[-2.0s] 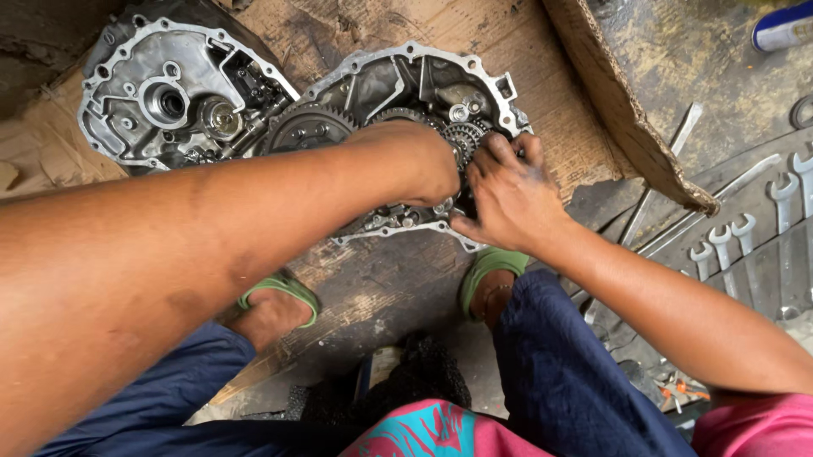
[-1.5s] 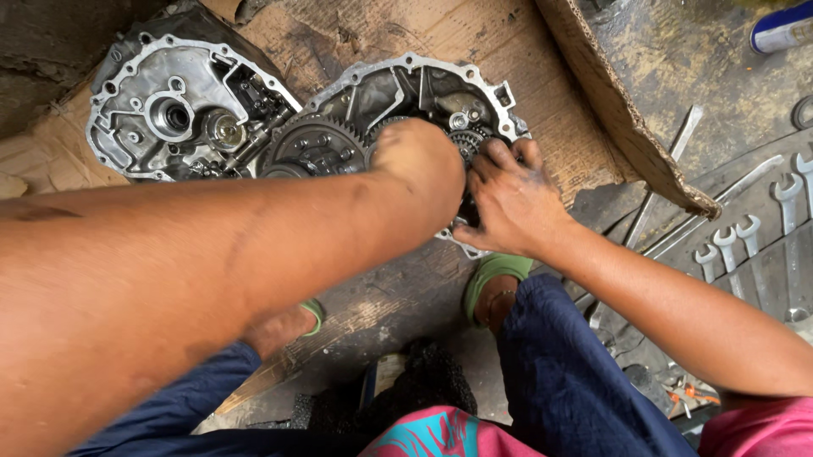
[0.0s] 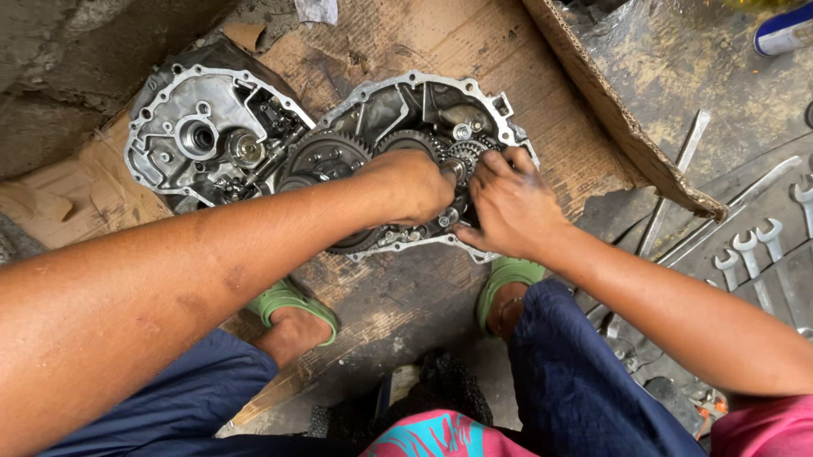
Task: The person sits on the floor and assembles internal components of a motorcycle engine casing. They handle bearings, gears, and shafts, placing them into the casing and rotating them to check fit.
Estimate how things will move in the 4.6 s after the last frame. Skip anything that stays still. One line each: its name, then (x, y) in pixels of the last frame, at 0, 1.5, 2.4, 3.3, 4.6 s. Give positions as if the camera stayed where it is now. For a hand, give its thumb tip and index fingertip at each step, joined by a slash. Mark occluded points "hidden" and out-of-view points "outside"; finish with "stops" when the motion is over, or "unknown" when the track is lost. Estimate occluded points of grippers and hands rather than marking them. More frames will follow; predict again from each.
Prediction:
steel roller bearing ring: hidden hidden hidden (377, 166) (267, 273)
left hand: (453, 178)/(424, 194) (441, 201)/(407, 196) (406, 70)/(357, 76) (388, 177)/(361, 149) (294, 289)/(232, 240)
right hand: (460, 236)/(485, 190) (450, 232)/(481, 188) (450, 234)/(478, 194) (449, 232)/(480, 191) (417, 83)/(436, 132)

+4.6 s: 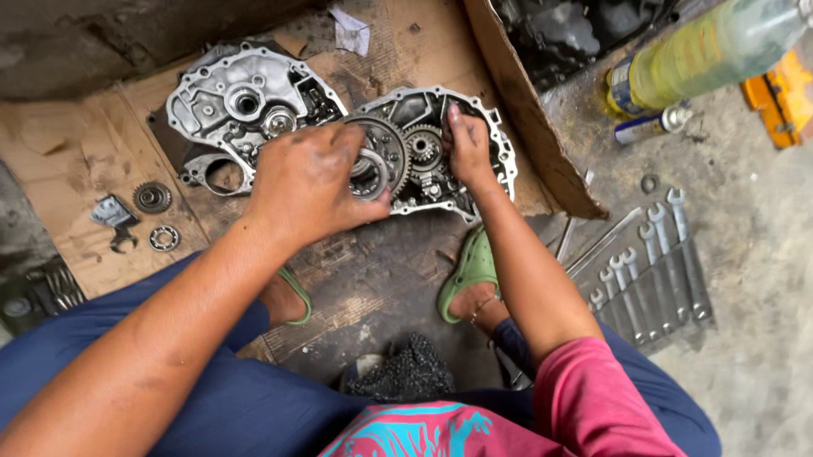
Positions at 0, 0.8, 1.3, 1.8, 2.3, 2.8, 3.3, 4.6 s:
steel roller bearing ring: (367, 174) (404, 194) (410, 188) (472, 187) (478, 233) (466, 198) (450, 204) (438, 226)
left hand: (383, 189)/(351, 145) (417, 216)/(387, 164) (418, 220)/(398, 154) (460, 230)/(466, 144) (439, 245)/(459, 214) (474, 243)/(483, 157) (433, 229)/(459, 187) (411, 249)/(450, 193)
right hand: (453, 98)/(455, 134) (459, 201)/(465, 169) (473, 188)/(471, 176) (499, 191)/(479, 164) (503, 271)/(505, 224) (493, 201)/(472, 193) (468, 288)/(458, 229) (482, 309)/(450, 239)

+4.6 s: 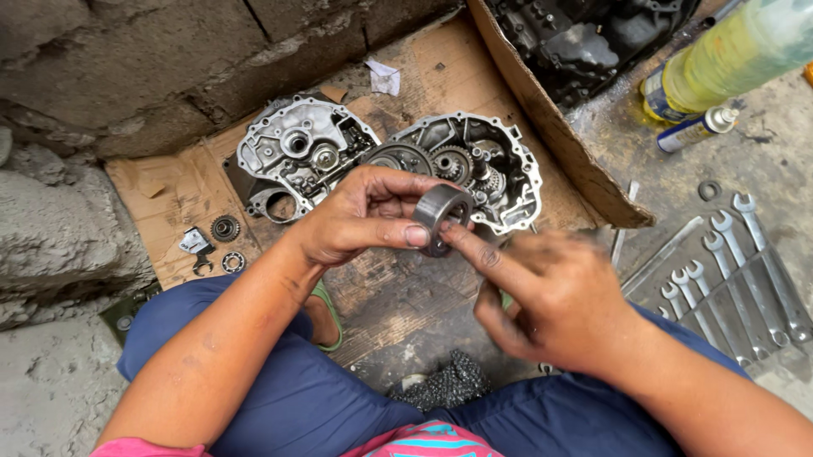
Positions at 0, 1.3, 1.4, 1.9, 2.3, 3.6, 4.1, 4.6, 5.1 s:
steel roller bearing ring: (443, 218) (446, 218) (447, 220) (452, 227) (453, 222) (450, 209) (446, 191) (443, 186) (425, 163)
left hand: (420, 239)/(456, 193) (438, 203)/(474, 215) (438, 200)/(476, 220) (446, 204)/(470, 230) (463, 172)/(455, 249) (461, 163)/(452, 231) (451, 150)/(475, 179) (441, 148)/(453, 186) (452, 167)/(429, 158)
right hand: (490, 293)/(449, 225) (481, 303)/(443, 225) (483, 287)/(449, 216) (488, 297)/(451, 228) (511, 254)/(456, 213) (498, 232)/(445, 195) (463, 268)/(431, 195) (530, 276)/(451, 192) (582, 175)/(550, 131)

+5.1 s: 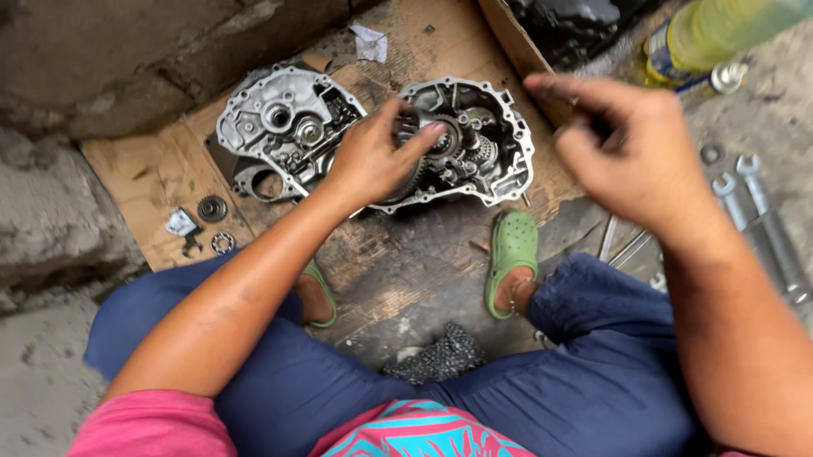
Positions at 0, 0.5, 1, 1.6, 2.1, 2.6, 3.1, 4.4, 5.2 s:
steel roller bearing ring: (406, 131) (422, 136) (423, 139) (424, 139) (427, 140) (426, 139) hidden (440, 147) (443, 152)
left hand: (435, 134)/(412, 125) (424, 156)/(424, 120) (430, 152)/(417, 123) (426, 154)/(434, 110) (417, 155)/(428, 122) (421, 154)/(427, 123) (432, 146)/(403, 134) (437, 164)/(435, 126) (439, 174)/(434, 137)
right hand: (569, 135)/(535, 88) (617, 160)/(594, 120) (602, 168)/(588, 132) (587, 173)/(563, 137) (582, 168)/(558, 131) (577, 170)/(553, 135) (577, 168)/(551, 134) (528, 135)/(510, 113) (520, 126)/(501, 106)

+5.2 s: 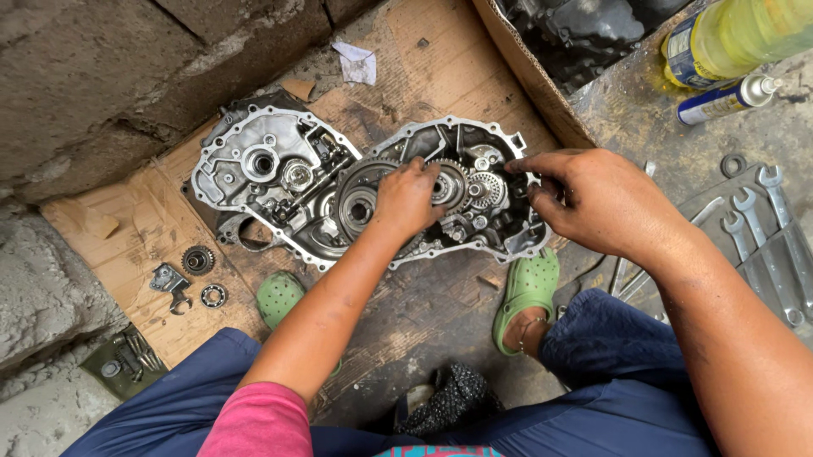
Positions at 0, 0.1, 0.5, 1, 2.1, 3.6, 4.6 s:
steel roller bearing ring: (443, 188) (442, 186) (446, 174) (389, 291) (392, 283) (406, 304) (408, 311)
left hand: (441, 212)/(432, 171) (442, 206)/(431, 165) (450, 197)/(429, 160) (377, 233)/(394, 289) (405, 302)/(405, 241) (381, 253)/(417, 276) (406, 313)/(412, 294)
right hand: (539, 198)/(514, 168) (541, 198)/(515, 168) (529, 204)/(503, 173) (455, 341)/(388, 318) (516, 437)/(403, 298) (488, 427)/(430, 323) outside/(411, 342)

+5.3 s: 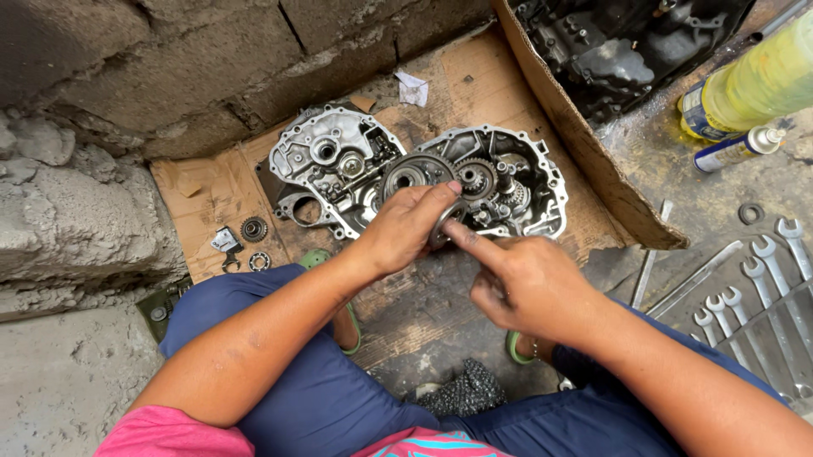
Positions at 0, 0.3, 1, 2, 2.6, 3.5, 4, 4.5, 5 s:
steel roller bearing ring: (447, 225) (446, 210) (473, 257) (480, 264) (470, 241) (481, 250) (489, 261) (490, 265) (486, 272)
left hand: (451, 188)/(449, 228) (457, 211)/(446, 196) (483, 266)/(479, 224) (481, 298)/(475, 217) (479, 296)/(477, 200) (479, 273)/(480, 209) (490, 289)/(486, 219) (490, 289)/(492, 223) (485, 297)/(487, 232)
right hand: (484, 287)/(443, 224) (497, 317)/(438, 230) (505, 237)/(486, 262) (539, 256)/(475, 259) (464, 331)/(449, 270) (501, 263)/(490, 243) (507, 261)/(499, 252) (481, 268)/(468, 253) (502, 277)/(502, 258)

